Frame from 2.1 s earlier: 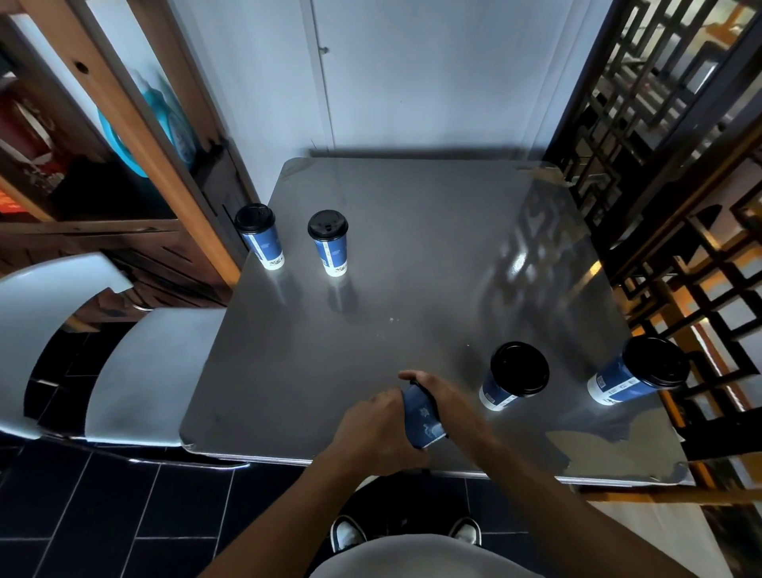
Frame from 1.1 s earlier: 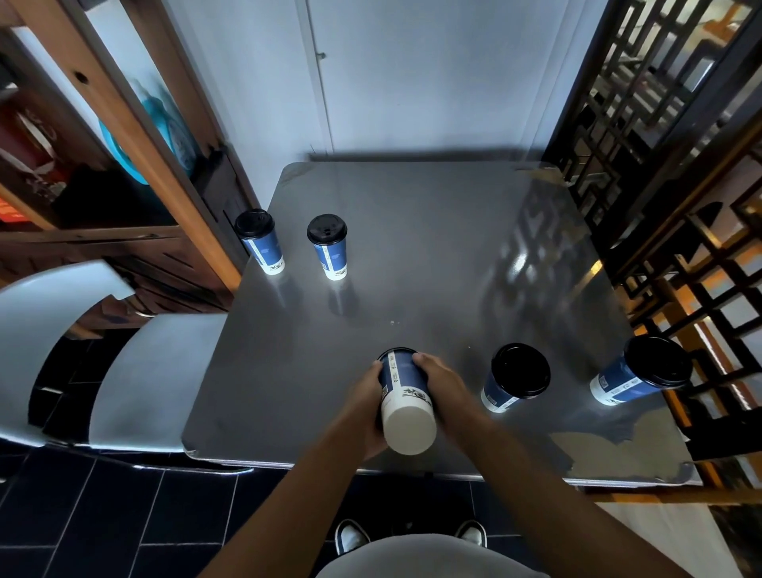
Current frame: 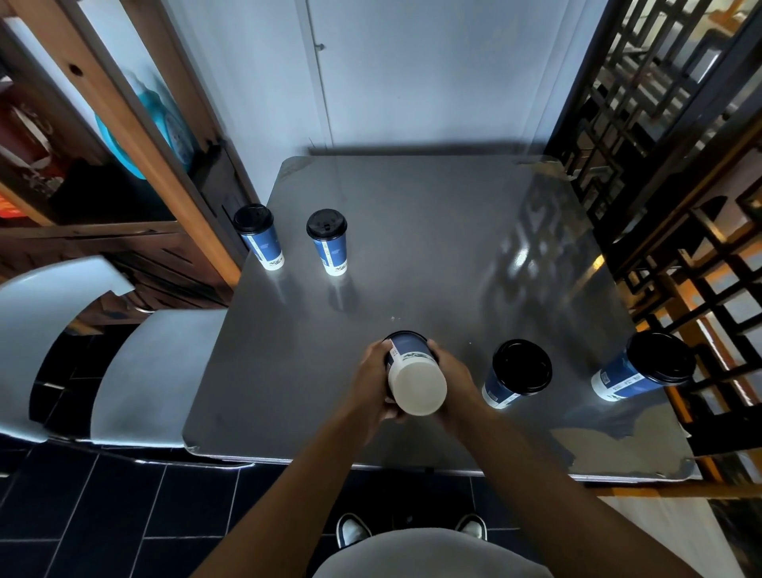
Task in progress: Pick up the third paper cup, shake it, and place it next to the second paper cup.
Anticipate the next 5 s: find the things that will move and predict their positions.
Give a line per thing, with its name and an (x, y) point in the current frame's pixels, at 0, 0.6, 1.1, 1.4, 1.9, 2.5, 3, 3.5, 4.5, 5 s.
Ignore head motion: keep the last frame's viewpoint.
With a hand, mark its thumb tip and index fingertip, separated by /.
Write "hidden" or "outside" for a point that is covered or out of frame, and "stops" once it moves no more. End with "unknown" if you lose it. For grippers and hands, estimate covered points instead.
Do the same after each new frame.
blue paper cup with black lid: (413, 371) (415, 358) (411, 368) (410, 353) (411, 358) (418, 354) (408, 358) (413, 361) (405, 345) (411, 353)
left hand: (389, 343)/(407, 362) (393, 335)/(413, 356) (401, 332)/(409, 346) (390, 329)/(411, 341) (406, 324)/(410, 338) (402, 327)/(409, 345) (396, 334)/(411, 348) (403, 326)/(413, 351) (393, 320)/(412, 341) (394, 331)/(410, 344)
right hand: (427, 343)/(411, 355) (432, 330)/(414, 338) (426, 326)/(408, 338) (432, 331)/(411, 339) (433, 318)/(414, 329) (438, 326)/(415, 338) (433, 327)/(416, 323) (428, 320)/(415, 316) (433, 318)/(417, 336) (427, 323)/(418, 332)

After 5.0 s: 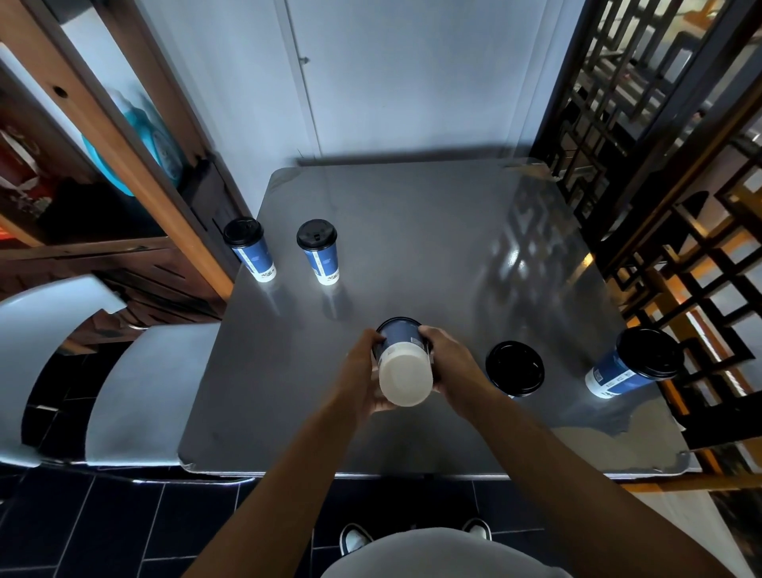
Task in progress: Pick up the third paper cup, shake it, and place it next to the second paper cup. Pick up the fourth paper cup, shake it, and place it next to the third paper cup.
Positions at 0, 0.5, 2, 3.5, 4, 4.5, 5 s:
blue paper cup with black lid: (404, 360) (394, 349) (391, 310) (395, 251) stops
blue paper cup with black lid: (514, 369) (514, 369) (514, 369) (514, 369) (514, 369) (513, 372) (522, 389)
left hand: (386, 339)/(402, 351) (380, 327)/(400, 342) (374, 336)/(372, 313) (378, 293)/(359, 273) (442, 372)/(455, 339) (492, 396)/(510, 354) (508, 356)/(504, 334)
right hand: (418, 329)/(410, 339) (421, 328)/(406, 337) (394, 333)/(407, 308) (437, 279)/(446, 256) (530, 320)/(526, 310) (544, 401)/(529, 359) (531, 350)/(520, 340)

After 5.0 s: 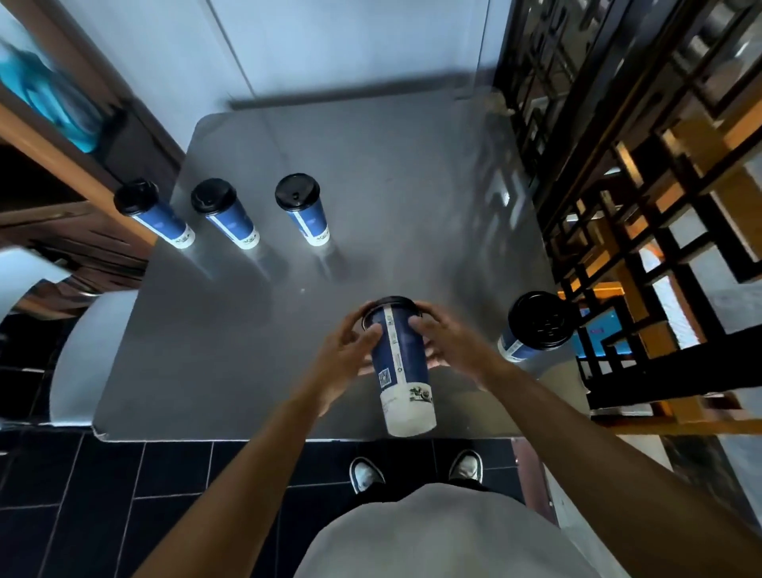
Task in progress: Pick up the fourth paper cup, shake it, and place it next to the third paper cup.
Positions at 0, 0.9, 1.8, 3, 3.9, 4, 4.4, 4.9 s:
blue paper cup with black lid: (400, 362) (396, 349) (377, 376) (382, 376) (388, 337) (390, 338) (392, 335) (393, 331)
left hand: (380, 330)/(378, 307) (382, 317)/(397, 335) (403, 367)/(400, 354) (418, 370)/(396, 334) (356, 300)/(393, 320) (357, 294)/(393, 335) (372, 294)/(377, 341) (361, 303)/(375, 347)
right hand: (409, 322)/(403, 310) (408, 304)/(398, 322) (412, 327)/(399, 322) (387, 300)/(371, 308) (401, 301)/(391, 309) (402, 300)/(391, 310) stops

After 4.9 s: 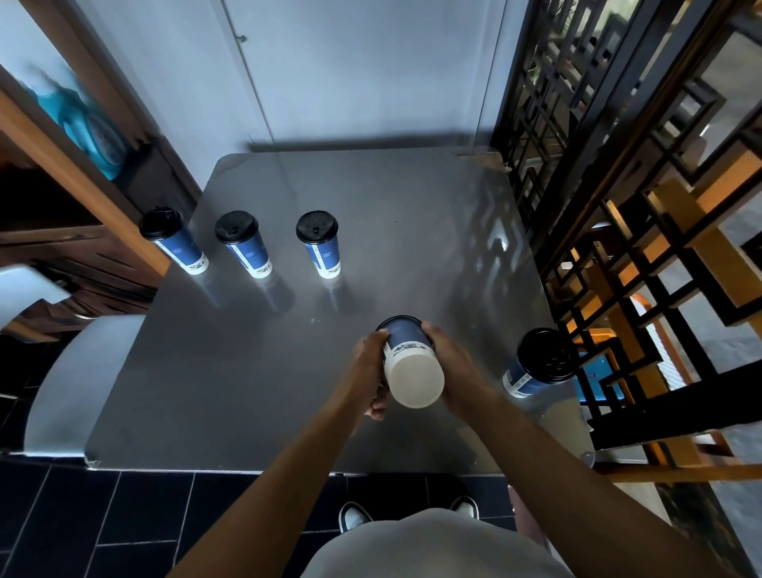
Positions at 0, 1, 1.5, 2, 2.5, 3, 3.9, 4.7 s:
blue paper cup with black lid: (410, 360) (403, 360) (410, 348) (410, 354) (404, 346) (404, 345) (401, 344) (400, 340)
left hand: (383, 331)/(393, 374) (390, 326)/(410, 354) (387, 325)/(411, 351) (398, 315)/(409, 340) (383, 320)/(410, 338) (385, 323)/(410, 339) (382, 327)/(409, 342) (381, 320)/(401, 336)
right hand: (424, 327)/(407, 340) (423, 320)/(409, 333) (431, 316)/(413, 326) (428, 309)/(413, 329) (426, 312)/(410, 323) stops

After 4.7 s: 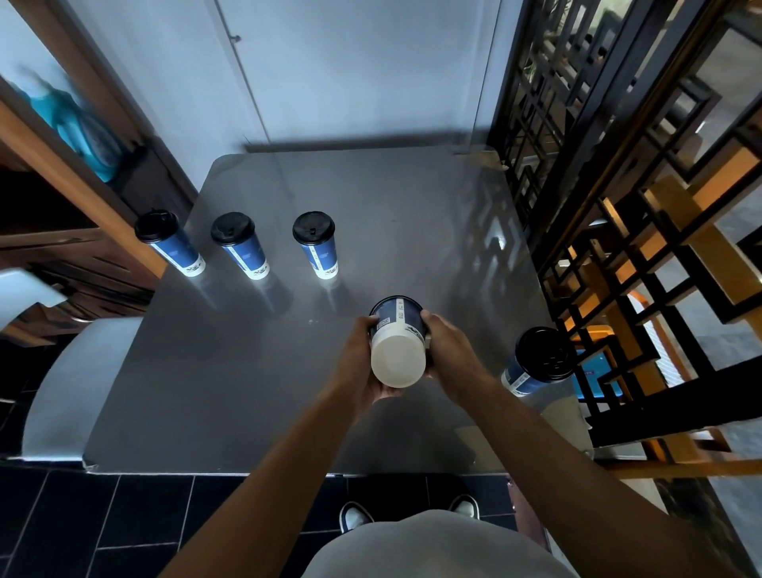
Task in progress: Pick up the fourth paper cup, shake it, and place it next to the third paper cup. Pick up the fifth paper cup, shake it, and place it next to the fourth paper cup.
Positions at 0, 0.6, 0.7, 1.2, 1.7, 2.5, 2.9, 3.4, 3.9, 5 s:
blue paper cup with black lid: (398, 341) (397, 341) (396, 336) (385, 332) (394, 253) (410, 239) stops
blue paper cup with black lid: (538, 361) (538, 361) (538, 361) (538, 361) (538, 361) (538, 361) (538, 361) (538, 361) (539, 362) (512, 407)
left hand: (378, 320)/(398, 337) (382, 318)/(397, 332) (377, 321)/(379, 332) (376, 361)/(371, 322) (385, 281)/(379, 256) (402, 261)/(395, 239) (391, 277)/(377, 258) (432, 334)/(438, 324) (494, 374)/(525, 331) (531, 370)/(517, 357)
right hand: (423, 316)/(408, 329) (414, 314)/(403, 321) (406, 325)/(402, 326) (390, 360)/(403, 319) (395, 281)/(410, 248) (415, 262)/(415, 242) (437, 267)/(443, 241) (535, 281)/(538, 285) (569, 388)/(562, 344) (533, 367)/(522, 387)

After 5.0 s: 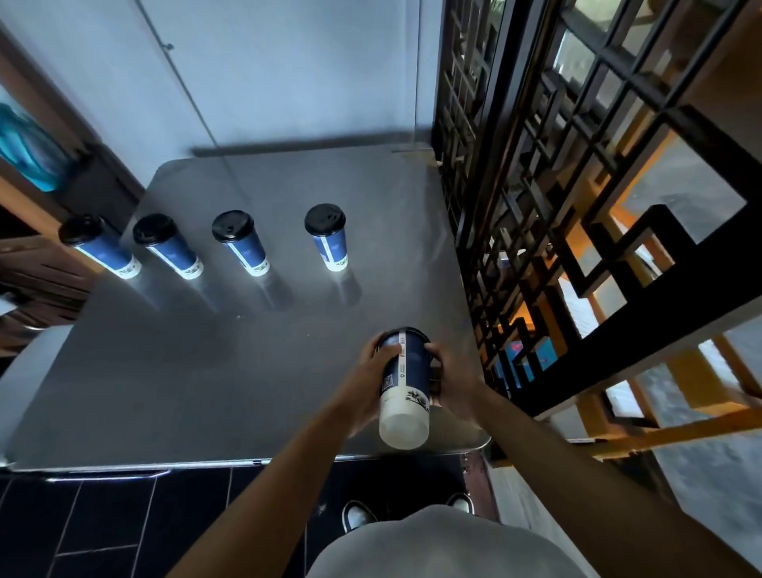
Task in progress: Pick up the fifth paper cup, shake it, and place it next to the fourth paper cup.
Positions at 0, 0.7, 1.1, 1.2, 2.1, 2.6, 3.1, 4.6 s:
blue paper cup with black lid: (405, 386) (404, 388) (405, 382) (407, 380) (393, 344) (404, 345) (406, 351) (387, 342)
left hand: (404, 348)/(403, 338) (419, 417)/(398, 378) (417, 406)/(395, 368) (419, 405)/(396, 365) (382, 307)/(411, 328) (388, 311)/(407, 333) (389, 309)/(395, 336) (384, 302)/(395, 330)
right hand: (420, 347)/(412, 366) (414, 326)/(398, 342) (404, 330)/(386, 338) (406, 329)/(388, 340) (407, 299)/(402, 294) (419, 310)/(396, 322) (421, 308)/(404, 324) (400, 297)/(390, 314)

